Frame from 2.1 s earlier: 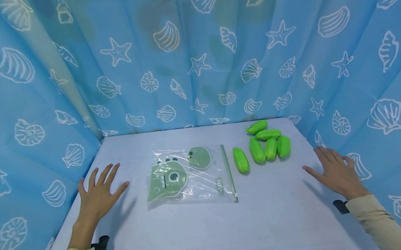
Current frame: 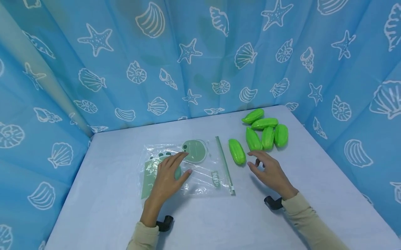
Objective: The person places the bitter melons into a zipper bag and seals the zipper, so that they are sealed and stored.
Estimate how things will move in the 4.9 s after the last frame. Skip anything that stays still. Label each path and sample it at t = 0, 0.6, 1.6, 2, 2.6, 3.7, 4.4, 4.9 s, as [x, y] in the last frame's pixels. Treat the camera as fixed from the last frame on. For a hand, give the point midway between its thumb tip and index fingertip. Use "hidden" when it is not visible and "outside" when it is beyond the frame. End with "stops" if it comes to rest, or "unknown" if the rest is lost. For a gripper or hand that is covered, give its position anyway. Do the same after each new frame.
left hand: [194, 160] [204, 159] [212, 158] [213, 159] [220, 155] [223, 159] [214, 159] [211, 157]
right hand: [250, 158] [234, 164] [229, 160] [226, 158] [225, 161] stops

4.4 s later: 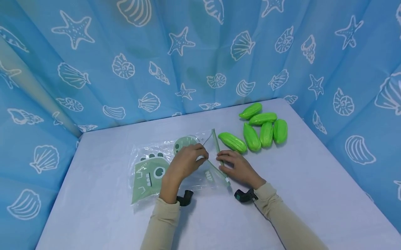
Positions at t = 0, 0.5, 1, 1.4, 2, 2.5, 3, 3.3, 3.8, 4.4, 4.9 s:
green bitter melon: [232, 142] [232, 142] [232, 142] [232, 142] [233, 142] [235, 143] [238, 136] [227, 143] [222, 141] [218, 143] [214, 146]
right hand: [220, 162] [221, 162] [221, 161] [234, 143] [240, 143] [243, 145] [246, 141] [237, 144] [229, 141] [225, 142] [219, 146]

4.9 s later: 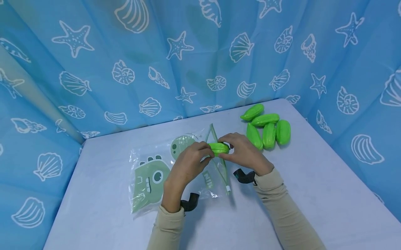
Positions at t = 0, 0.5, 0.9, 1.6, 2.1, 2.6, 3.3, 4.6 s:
green bitter melon: [214, 149] [212, 152] [209, 155] [208, 165] stops
green bitter melon: [254, 136] [254, 136] [254, 136] [254, 136] [254, 136] [252, 137] [250, 135] [238, 134]
right hand: [220, 149] [215, 151] [213, 153] [221, 147] [248, 132] [255, 136] [254, 138] [247, 137]

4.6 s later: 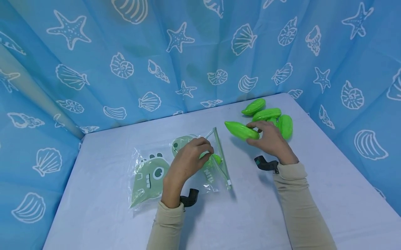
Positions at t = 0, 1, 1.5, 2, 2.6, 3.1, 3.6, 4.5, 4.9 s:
green bitter melon: [242, 131] [228, 142] [223, 144] [221, 145] [218, 148] [214, 149] [212, 151] stops
right hand: [249, 133] [235, 142] [229, 144] [227, 144] [221, 147] [217, 148] [215, 149] [218, 144] [234, 133]

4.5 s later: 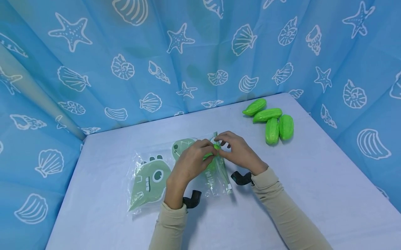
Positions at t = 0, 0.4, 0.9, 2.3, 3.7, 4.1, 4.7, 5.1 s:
green bitter melon: [272, 131] [272, 131] [272, 131] [273, 128] [236, 128] [235, 133] [231, 145] [221, 150]
right hand: [219, 144] [234, 133] [257, 126] [276, 130] [245, 127] [245, 132] [240, 143] [228, 148]

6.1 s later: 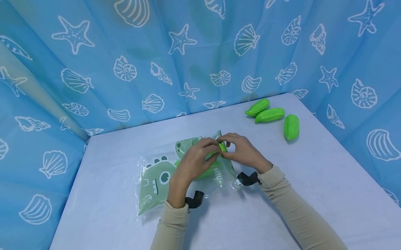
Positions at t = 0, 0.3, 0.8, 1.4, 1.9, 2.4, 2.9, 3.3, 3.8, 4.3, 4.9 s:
clear zipper bag with green dinosaur print: [187, 171] [186, 170] [185, 170] [183, 171] [182, 172] [180, 171] [181, 172] [179, 171] stops
green bitter melon: [216, 150] [211, 151] [212, 152] [208, 153] stops
green bitter melon: [291, 128] [291, 128] [291, 128] [291, 128] [291, 127] [292, 124] [286, 120] [271, 122] [244, 117] [234, 127] [221, 137]
left hand: [223, 154] [221, 151] [219, 151] [216, 151] [216, 152] [215, 151] stops
right hand: [221, 147] [219, 144] [244, 125] [286, 123] [293, 134] [300, 128] [296, 123] [282, 124] [258, 119] [248, 128] [234, 137]

